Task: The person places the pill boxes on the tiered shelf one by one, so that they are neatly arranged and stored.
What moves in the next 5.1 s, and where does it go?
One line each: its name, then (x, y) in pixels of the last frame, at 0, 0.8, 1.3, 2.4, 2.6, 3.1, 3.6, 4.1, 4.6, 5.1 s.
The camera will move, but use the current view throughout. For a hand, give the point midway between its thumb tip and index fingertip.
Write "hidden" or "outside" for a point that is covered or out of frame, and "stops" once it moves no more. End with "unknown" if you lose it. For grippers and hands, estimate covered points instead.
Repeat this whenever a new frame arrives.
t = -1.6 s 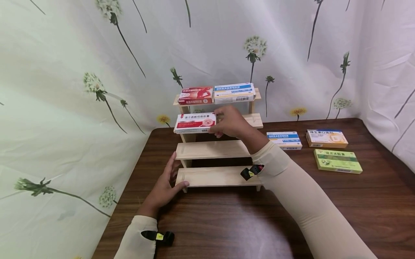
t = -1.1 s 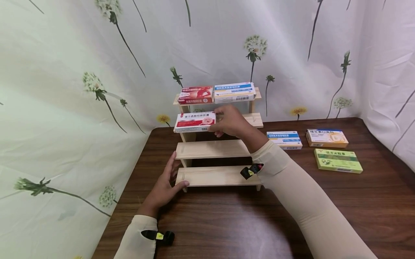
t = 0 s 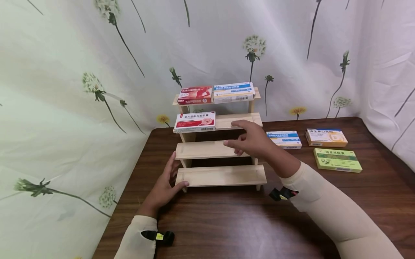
right hand: (219, 132) (257, 138) (284, 142) (330, 149) (335, 151) (343, 155) (341, 158) stops

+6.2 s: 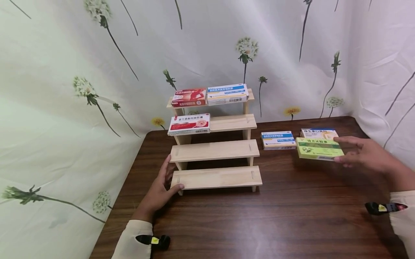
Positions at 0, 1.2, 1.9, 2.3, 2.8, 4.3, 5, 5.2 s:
green pill box: (320, 149) (287, 127) (253, 120) (242, 119) (235, 120) stops
right hand: (325, 149) (293, 128) (258, 118) (246, 117) (239, 117) (237, 121) (247, 117) (251, 117)

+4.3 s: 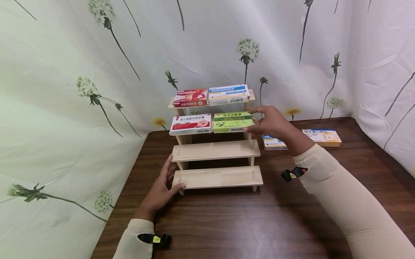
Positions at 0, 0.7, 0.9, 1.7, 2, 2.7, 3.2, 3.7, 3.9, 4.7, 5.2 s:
right hand: (238, 121) (248, 117) (252, 118) (273, 128) (276, 131) (280, 133) (280, 137) stops

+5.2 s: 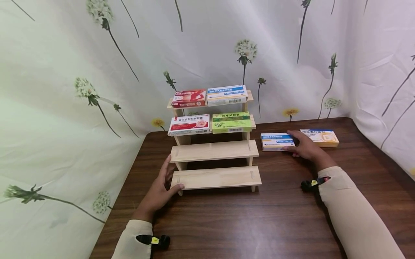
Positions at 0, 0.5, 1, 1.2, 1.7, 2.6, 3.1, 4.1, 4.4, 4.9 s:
blue and white pill box: (278, 142) (279, 142) (278, 141) (278, 140) (281, 139) (287, 136) (276, 149) (233, 158) (220, 158) (203, 155)
right hand: (277, 139) (277, 139) (277, 139) (276, 138) (280, 136) (288, 135) (277, 146) (234, 155) (220, 155) (204, 153)

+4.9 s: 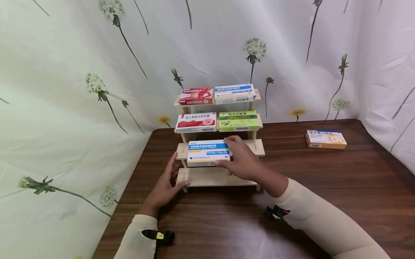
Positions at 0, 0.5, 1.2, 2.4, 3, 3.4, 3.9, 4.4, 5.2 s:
blue and white pill box: (209, 153) (202, 153) (196, 150) stops
right hand: (210, 151) (202, 149) (198, 146) (201, 149) (217, 160) (230, 164) (252, 159) (274, 144) (304, 134)

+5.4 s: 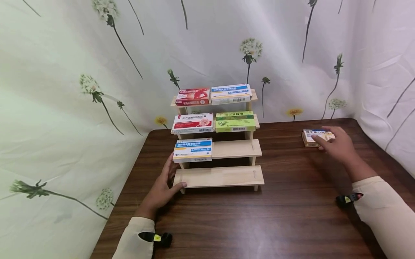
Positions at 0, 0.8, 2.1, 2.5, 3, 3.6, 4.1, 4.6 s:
orange and white pill box: (321, 137) (321, 137) (322, 139) (322, 139) (325, 136) (320, 131) (306, 132) (290, 142)
right hand: (309, 132) (327, 129) (323, 134) (323, 136) (328, 135) (323, 130) (310, 130) (294, 138)

